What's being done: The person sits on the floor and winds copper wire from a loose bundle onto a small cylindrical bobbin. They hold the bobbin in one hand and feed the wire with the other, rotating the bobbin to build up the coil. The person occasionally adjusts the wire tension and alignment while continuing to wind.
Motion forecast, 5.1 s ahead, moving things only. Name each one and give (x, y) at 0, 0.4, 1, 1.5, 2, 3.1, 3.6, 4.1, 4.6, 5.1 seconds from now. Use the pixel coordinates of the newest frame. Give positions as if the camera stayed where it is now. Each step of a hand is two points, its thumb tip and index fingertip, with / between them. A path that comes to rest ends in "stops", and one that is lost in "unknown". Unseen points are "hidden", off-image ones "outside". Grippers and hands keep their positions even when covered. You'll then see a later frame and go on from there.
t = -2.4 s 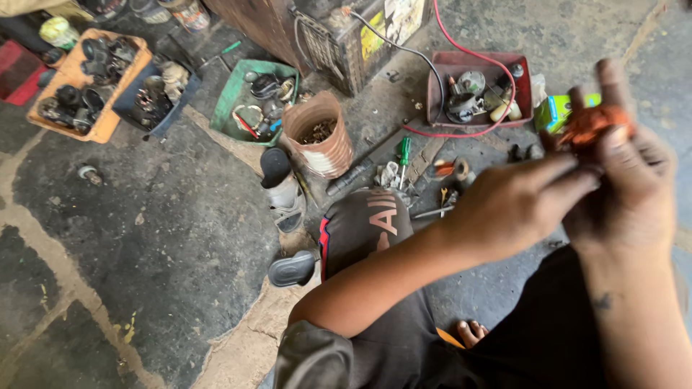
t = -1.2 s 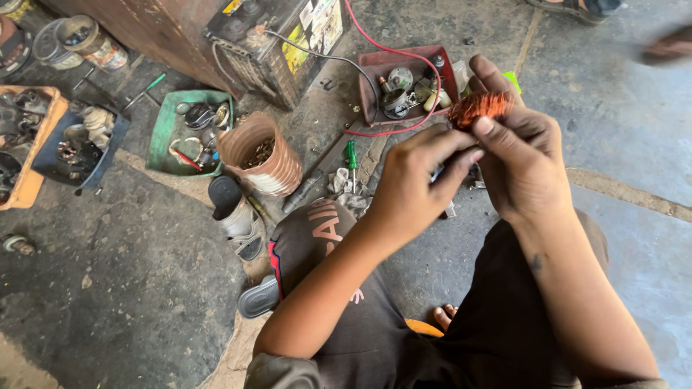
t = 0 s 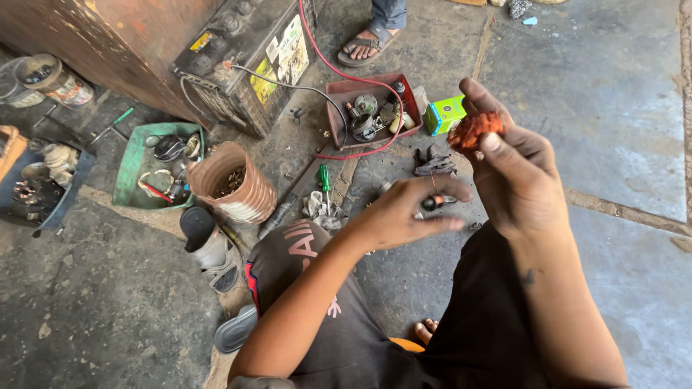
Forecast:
copper wire bundle: (476, 132) (481, 128) (437, 202) (451, 171) (449, 181) (460, 181) (429, 238) (442, 230) (443, 230) (459, 212)
small cylindrical bobbin: (435, 201) (405, 236) hidden hidden hidden hidden hidden hidden hidden hidden
left hand: (461, 223)/(463, 198) (418, 158)/(416, 187) (419, 164)/(423, 187) (443, 187)/(450, 210) (440, 198)/(436, 200) (447, 213)/(447, 204) (433, 192)/(429, 206) (426, 205)/(434, 223) (419, 200)/(417, 212) (464, 238)/(465, 228)
right hand: (490, 141)/(468, 114) (493, 136)/(475, 112) (436, 220)/(426, 205) (463, 198)/(443, 175) (455, 203)/(447, 210) (453, 199)/(449, 177) (434, 258)/(424, 234) (436, 256)/(440, 239) (444, 254)/(436, 227) (462, 228)/(448, 208)

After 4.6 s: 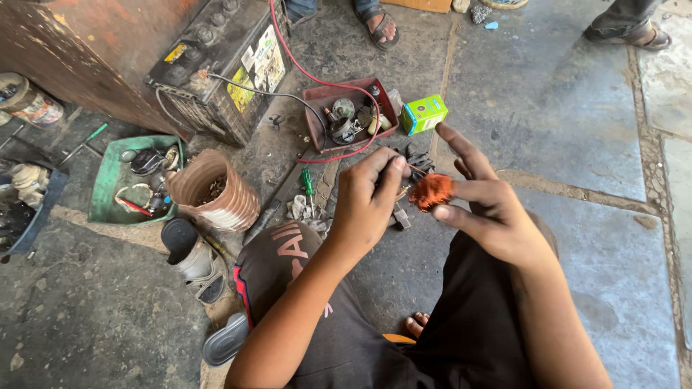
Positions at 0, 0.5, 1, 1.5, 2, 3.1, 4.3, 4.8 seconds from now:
copper wire bundle: (431, 191) (449, 168) (479, 173) (428, 179) (436, 173) (464, 219) (445, 224) (421, 295)
small cylindrical bobbin: hidden hidden (423, 212) hidden hidden hidden (426, 258) (414, 260)
left hand: (402, 159)/(401, 175) (456, 201)/(456, 190) (439, 175)/(443, 188) (426, 181)/(415, 174) (456, 210)/(445, 181) (445, 226)/(459, 218) (422, 275)/(423, 248) (411, 284)/(401, 255)
right hand: (435, 219)/(423, 189) (454, 185)/(435, 165) (504, 176)/(471, 144) (427, 208)/(433, 191) (449, 186)/(420, 166) (457, 241)/(449, 225) (461, 278)/(436, 225) (440, 317)/(422, 296)

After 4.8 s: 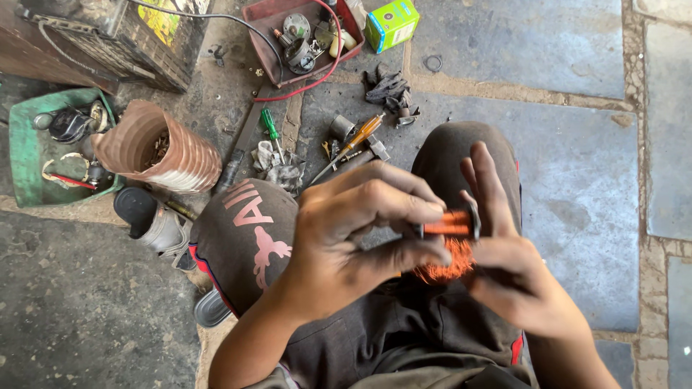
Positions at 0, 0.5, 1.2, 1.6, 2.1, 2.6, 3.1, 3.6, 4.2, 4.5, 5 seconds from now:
copper wire bundle: (446, 260) (414, 241) (415, 246) (425, 242) (450, 228) (460, 182) (426, 276) (450, 207) (416, 314) (460, 202) (457, 242)
small cylindrical bobbin: (449, 225) (432, 206) (456, 205) (478, 204) (514, 190) (456, 268) (459, 168) (513, 362) (432, 210) (484, 315) (477, 288)
left hand: (446, 263)/(427, 221) (418, 227)/(417, 192) (449, 211)/(437, 191) (468, 200)/(458, 192) (508, 199)/(493, 180) (454, 258)/(461, 249) (460, 152)/(471, 150) (491, 361)/(497, 351) (422, 206)/(425, 213) (479, 308)/(462, 308) (473, 263)/(442, 258)
right hand: (471, 282)/(453, 265) (429, 274)/(404, 244) (400, 276)/(398, 262) (418, 284)/(409, 269) (468, 298)/(417, 222) (467, 272)/(443, 190) (448, 321)/(413, 292) (431, 275)/(408, 233) (460, 360)/(405, 334) (494, 261)/(454, 227) (469, 298)/(429, 270)

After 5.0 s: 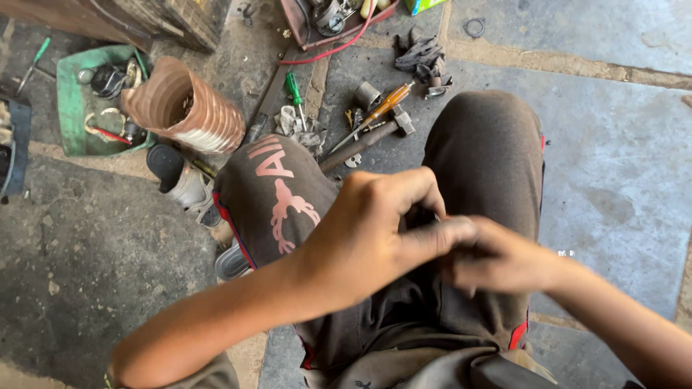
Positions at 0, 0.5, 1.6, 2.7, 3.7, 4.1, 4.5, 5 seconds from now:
copper wire bundle: (446, 215) (435, 260) (477, 194) (478, 190) (413, 243) (431, 237) (468, 203) (488, 185)
small cylindrical bobbin: (448, 262) (448, 236) (457, 227) (457, 225) (377, 174) (368, 178) (405, 220) (399, 248)
left hand: (446, 234)/(415, 226) (440, 210)/(421, 225) (457, 218)/(457, 207) (449, 209)/(455, 211) (377, 171)/(375, 173) (362, 169)/(361, 175) (410, 223)/(415, 224) (388, 241)/(411, 240)
right hand: (457, 278)/(417, 244) (474, 309)/(428, 284) (490, 248)/(489, 222) (500, 238)/(495, 206) (441, 280)/(438, 260) (457, 276)/(451, 255) (476, 250)/(471, 236) (487, 233)/(484, 214)

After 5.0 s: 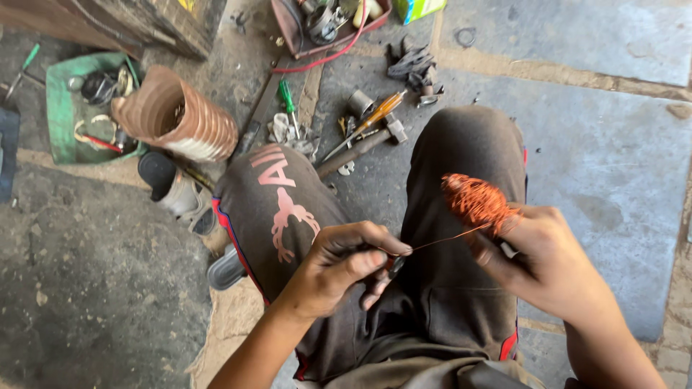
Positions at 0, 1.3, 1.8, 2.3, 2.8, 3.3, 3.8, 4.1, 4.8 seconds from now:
copper wire bundle: (476, 201) (287, 264) (304, 276) (534, 105) (565, 6) outside outside outside hidden
small cylindrical bobbin: (391, 264) (202, 327) (357, 181) (540, 9) outside outside outside outside hidden
left hand: (380, 257)/(402, 256) (206, 348)/(227, 327) (326, 211)/(343, 222) outside outside outside outside outside (536, 44)/(548, 27)
right hand: (476, 247)/(472, 229) (288, 319)/(270, 282) outside/(319, 336) (680, 178)/(610, 143) (676, 67)/(665, 48) outside outside outside unknown

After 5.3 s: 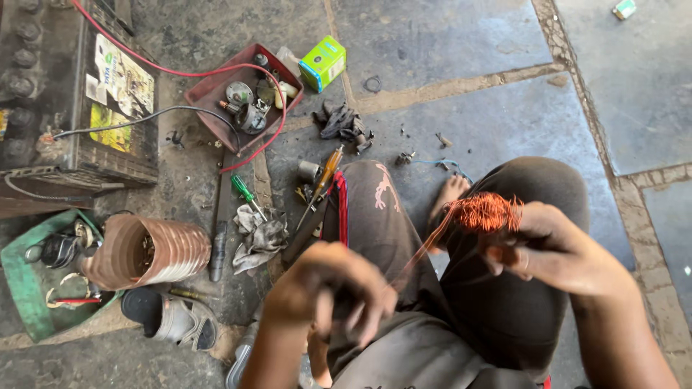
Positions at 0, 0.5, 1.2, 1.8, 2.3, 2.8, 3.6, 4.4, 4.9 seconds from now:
copper wire bundle: (486, 213) (450, 295) (480, 285) (557, 218) (472, 317) (490, 195) (492, 218) (490, 227) (437, 327)
small cylindrical bobbin: hidden hidden hidden hidden hidden (479, 273) (434, 272) (454, 228) (467, 200)
left hand: (327, 313)/(378, 305) (534, 282)/(563, 261) (423, 116)/(432, 83) (371, 262)/(376, 240) (457, 204)/(451, 207) (551, 293)/(519, 230) (441, 284)/(452, 264) (502, 361)/(508, 344) (478, 176)/(499, 191)
right hand: (502, 257)/(494, 261) (465, 332)/(465, 318) (499, 328)/(489, 303) (549, 263)/(547, 248) (518, 366)/(519, 359) (503, 264)/(486, 247) (519, 273)/(516, 267) (505, 276)/(487, 261) (475, 349)/(449, 328)

